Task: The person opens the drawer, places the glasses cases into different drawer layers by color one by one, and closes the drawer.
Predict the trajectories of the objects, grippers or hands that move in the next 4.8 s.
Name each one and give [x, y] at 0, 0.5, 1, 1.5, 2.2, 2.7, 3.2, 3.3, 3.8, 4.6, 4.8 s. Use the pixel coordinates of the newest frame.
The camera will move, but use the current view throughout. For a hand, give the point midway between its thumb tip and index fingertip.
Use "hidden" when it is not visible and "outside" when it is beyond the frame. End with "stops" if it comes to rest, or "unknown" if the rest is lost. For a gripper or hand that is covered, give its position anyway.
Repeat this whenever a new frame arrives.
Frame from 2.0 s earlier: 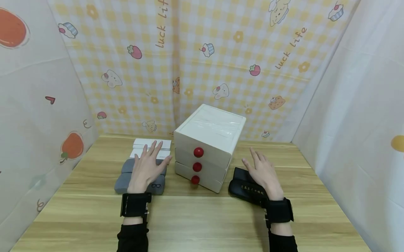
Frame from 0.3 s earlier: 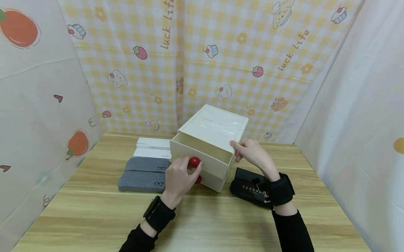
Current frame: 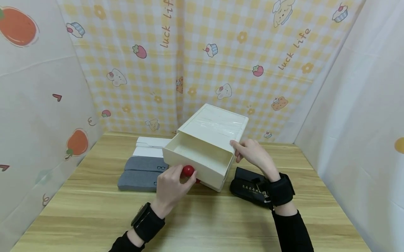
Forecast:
cream drawer with red knob: [193, 166] [186, 178] [184, 183] stops
gray glasses case: [143, 181] [143, 181] [143, 181] [143, 181] [143, 181] [143, 183] [140, 181] [138, 176] [133, 146] [178, 143] [188, 148]
left hand: [188, 176] [179, 189] [177, 196] [163, 193] [150, 185] [150, 186] [146, 181] [145, 178] [139, 148] [185, 148] [195, 153]

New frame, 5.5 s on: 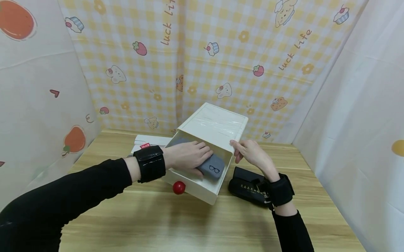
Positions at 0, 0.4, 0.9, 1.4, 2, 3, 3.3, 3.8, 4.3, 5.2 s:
gray glasses case: [199, 159] [198, 156] [199, 154] [201, 150] stops
gray glasses case: [147, 162] [147, 162] [147, 162] [147, 162] [147, 162] [145, 164] [144, 164] [144, 165] [141, 159] [137, 122]
left hand: [206, 166] [205, 163] [204, 157] [201, 150] [167, 133] [150, 166] [150, 167] [151, 168] [147, 160] [142, 124]

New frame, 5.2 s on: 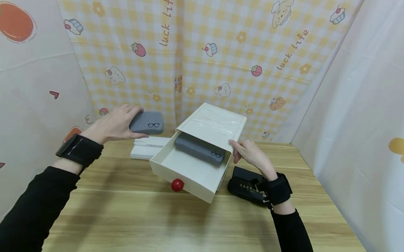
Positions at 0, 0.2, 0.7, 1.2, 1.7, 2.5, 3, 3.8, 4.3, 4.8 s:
cream drawer with red knob: [182, 179] [182, 179] [182, 179] [182, 179] [182, 179] [182, 179] [182, 180] [182, 177] [190, 163] [199, 151]
gray glasses case: [136, 122] [142, 119] [176, 139] [193, 157] [194, 163] [191, 164] [191, 164] [191, 164] [191, 164] hidden
left hand: [141, 124] [148, 121] [181, 143] [197, 160] [198, 167] [189, 162] [176, 177] [176, 182] [185, 168] [194, 155]

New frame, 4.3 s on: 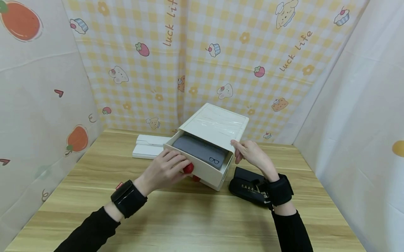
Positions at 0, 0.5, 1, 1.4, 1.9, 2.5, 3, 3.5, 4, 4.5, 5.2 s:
cream drawer with red knob: [193, 163] [201, 151] [204, 147] stops
cream drawer with red knob: hidden [202, 163] [202, 163] [202, 163] [202, 162] [202, 162] [202, 162] [202, 162] [195, 169] [187, 185] [182, 199]
left hand: [187, 168] [196, 155] [200, 151] [199, 155] [199, 164] [198, 166] [198, 166] [198, 167] [191, 176] [183, 190] [177, 207]

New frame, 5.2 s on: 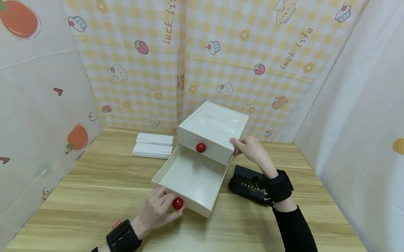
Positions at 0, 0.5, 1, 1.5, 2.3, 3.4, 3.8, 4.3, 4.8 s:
white glasses case: [152, 150] [152, 150] [152, 150] [152, 150] [152, 151] [145, 148] [149, 143] [175, 160] [193, 171]
left hand: [176, 206] [168, 204] [148, 157] [159, 152] [159, 153] [152, 150] [158, 146] [182, 168] [197, 177]

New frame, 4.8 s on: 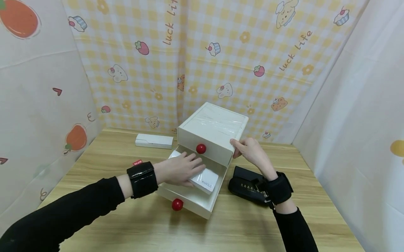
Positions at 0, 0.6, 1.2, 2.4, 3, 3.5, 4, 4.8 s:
white glasses case: [193, 172] [198, 170] [199, 164] stops
left hand: [197, 178] [203, 171] [201, 166] [160, 140] [159, 143] [157, 148] [152, 144] [154, 134]

